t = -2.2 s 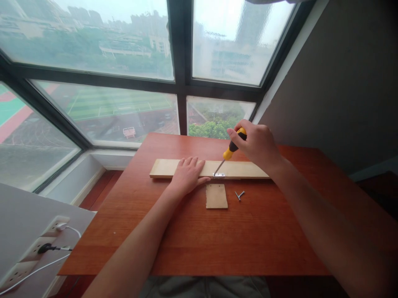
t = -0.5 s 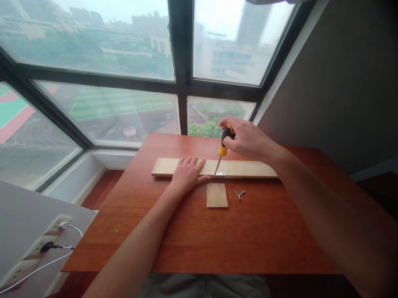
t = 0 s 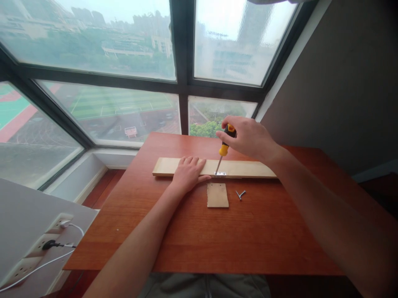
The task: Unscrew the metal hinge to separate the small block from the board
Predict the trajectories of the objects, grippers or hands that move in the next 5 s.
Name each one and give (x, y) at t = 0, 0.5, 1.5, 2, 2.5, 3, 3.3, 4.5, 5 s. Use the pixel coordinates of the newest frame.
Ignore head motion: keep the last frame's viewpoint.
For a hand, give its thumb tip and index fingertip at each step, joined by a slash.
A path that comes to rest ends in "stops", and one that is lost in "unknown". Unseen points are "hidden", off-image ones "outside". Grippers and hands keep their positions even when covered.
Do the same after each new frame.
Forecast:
yellow and black screwdriver: (224, 149) (224, 149) (222, 147) (223, 149) (224, 148) (223, 147) (224, 147) (225, 147) (234, 146)
right hand: (221, 132)/(223, 131) (223, 130)/(222, 130) (223, 134)/(219, 128) (221, 130)/(222, 128) (226, 132)/(221, 126) (226, 136)/(220, 125) (225, 129)/(224, 125) (238, 135)/(233, 134) (246, 133)/(242, 131)

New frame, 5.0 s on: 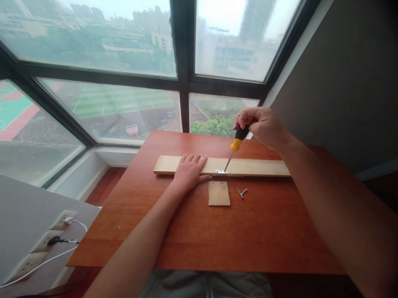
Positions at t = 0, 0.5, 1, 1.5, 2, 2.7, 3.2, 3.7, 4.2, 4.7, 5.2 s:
right hand: (248, 131)/(244, 128) (253, 135)/(246, 132) (252, 136)/(245, 134) (251, 135)/(241, 133) (251, 134)/(238, 133) (247, 135)/(233, 128) (247, 136)/(236, 125) (250, 134)/(234, 127) (249, 136)/(237, 126) (238, 134)/(236, 127) (238, 135)/(235, 128)

